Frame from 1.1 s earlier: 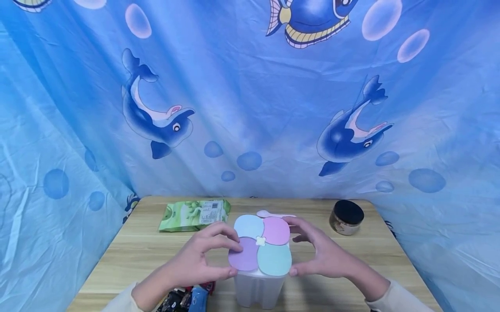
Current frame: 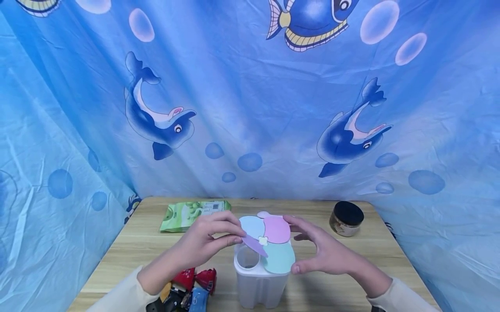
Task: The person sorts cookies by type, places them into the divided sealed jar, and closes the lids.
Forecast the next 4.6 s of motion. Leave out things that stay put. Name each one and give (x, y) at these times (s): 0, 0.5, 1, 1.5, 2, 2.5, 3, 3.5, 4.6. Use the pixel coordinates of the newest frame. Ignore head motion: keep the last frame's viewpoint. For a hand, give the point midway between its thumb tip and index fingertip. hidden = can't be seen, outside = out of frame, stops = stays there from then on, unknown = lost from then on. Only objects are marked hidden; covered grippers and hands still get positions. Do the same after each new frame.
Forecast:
left hand: (238, 242) (248, 230) (249, 229) (248, 228) (248, 228) (221, 226) (186, 242) (184, 254) (185, 243)
right hand: (285, 242) (284, 241) (283, 240) (271, 251) stops

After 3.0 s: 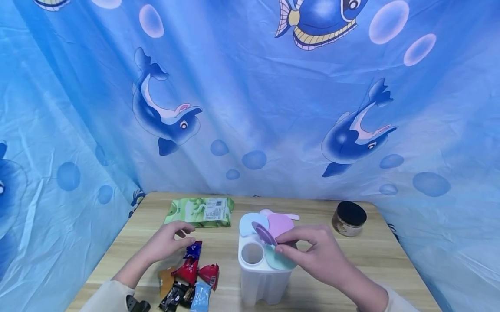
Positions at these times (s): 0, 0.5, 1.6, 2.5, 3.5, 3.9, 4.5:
dark blue cookie packet: (193, 250) (194, 251) (196, 242) (227, 224) (253, 247) (253, 250) (257, 250)
left hand: (190, 237) (188, 250) (189, 238) (214, 222) (243, 250) (246, 254) (246, 257)

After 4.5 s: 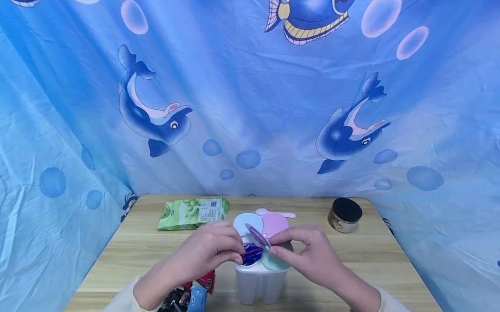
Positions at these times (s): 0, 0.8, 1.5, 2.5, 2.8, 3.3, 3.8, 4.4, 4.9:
red cookie packet: (181, 277) (181, 277) (181, 277) (182, 277) (183, 275) (184, 275) (184, 261) (209, 237) (231, 241)
left hand: (240, 261) (247, 264) (214, 249) (187, 272) (187, 272) (186, 270) (185, 258) (201, 234) (221, 239)

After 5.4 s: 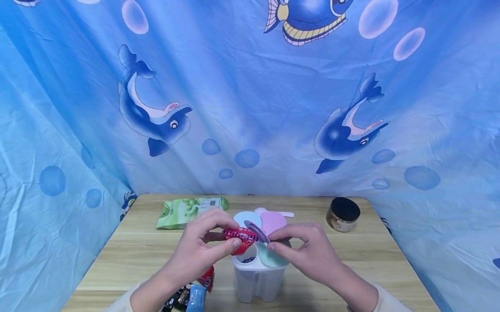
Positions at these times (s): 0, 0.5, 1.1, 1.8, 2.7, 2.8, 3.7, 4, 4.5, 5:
red cookie packet: (241, 239) (247, 249) (246, 250) stops
left hand: (235, 236) (243, 250) (239, 258) (241, 257) (242, 256) (241, 256) (252, 266) (245, 261) (217, 246) (205, 257)

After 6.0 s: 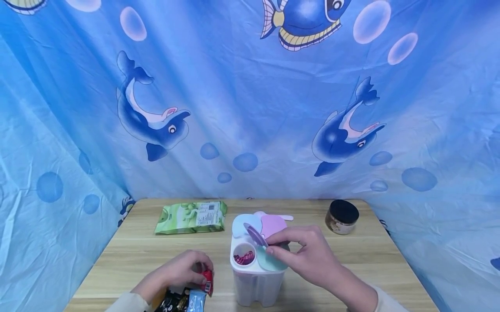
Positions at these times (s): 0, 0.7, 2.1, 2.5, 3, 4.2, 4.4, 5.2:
red cookie packet: (207, 280) (204, 254) (240, 245) (246, 250) (246, 254) stops
left hand: (204, 280) (201, 254) (234, 245) (244, 255) (240, 256) (241, 245) (242, 228) (250, 236)

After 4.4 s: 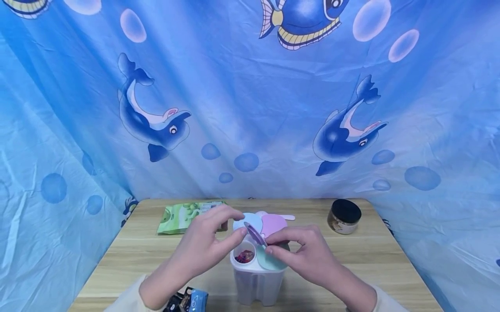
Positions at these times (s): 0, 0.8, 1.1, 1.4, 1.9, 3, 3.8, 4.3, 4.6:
left hand: (242, 228) (249, 236) (244, 243) (235, 252) (234, 254) (233, 234) (224, 243) (220, 278) (221, 285)
right hand: (262, 249) (267, 247) (271, 246) (274, 244) (276, 243) (279, 242) (284, 225) (285, 219) (282, 224)

